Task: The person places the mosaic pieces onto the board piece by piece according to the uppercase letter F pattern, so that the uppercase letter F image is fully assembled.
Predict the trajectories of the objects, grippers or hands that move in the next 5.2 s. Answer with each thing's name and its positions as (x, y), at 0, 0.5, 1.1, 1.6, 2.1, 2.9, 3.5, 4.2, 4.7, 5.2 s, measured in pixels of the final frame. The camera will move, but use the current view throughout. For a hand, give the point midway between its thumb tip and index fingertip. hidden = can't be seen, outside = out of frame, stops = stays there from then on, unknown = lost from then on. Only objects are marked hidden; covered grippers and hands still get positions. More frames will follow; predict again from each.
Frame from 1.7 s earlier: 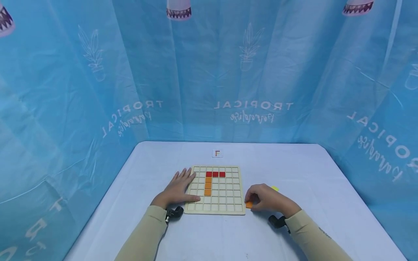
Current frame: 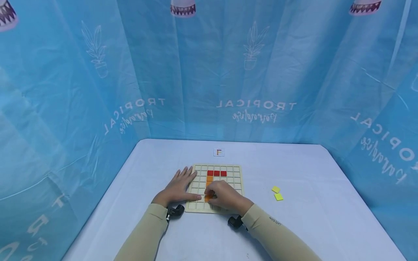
yellow square tile: (276, 189) (276, 189) (275, 190) (254, 182) (219, 184) stops
yellow square tile: (279, 196) (279, 196) (279, 196) (279, 196) (279, 196) (279, 196) (276, 195) (273, 194) (237, 183) (222, 185)
right hand: (202, 198) (235, 181) (268, 188) (246, 183) (213, 183) (211, 184) (254, 179) (264, 193) (230, 182) (217, 184)

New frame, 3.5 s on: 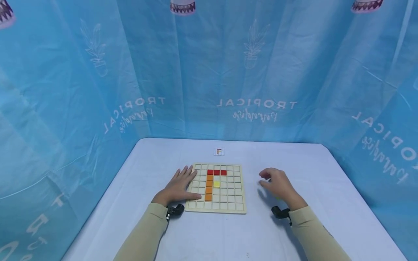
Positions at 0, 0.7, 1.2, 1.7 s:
yellow square tile: (276, 195) (274, 194) (237, 182) (222, 184)
right hand: (254, 178) (264, 192) (230, 182) (217, 183)

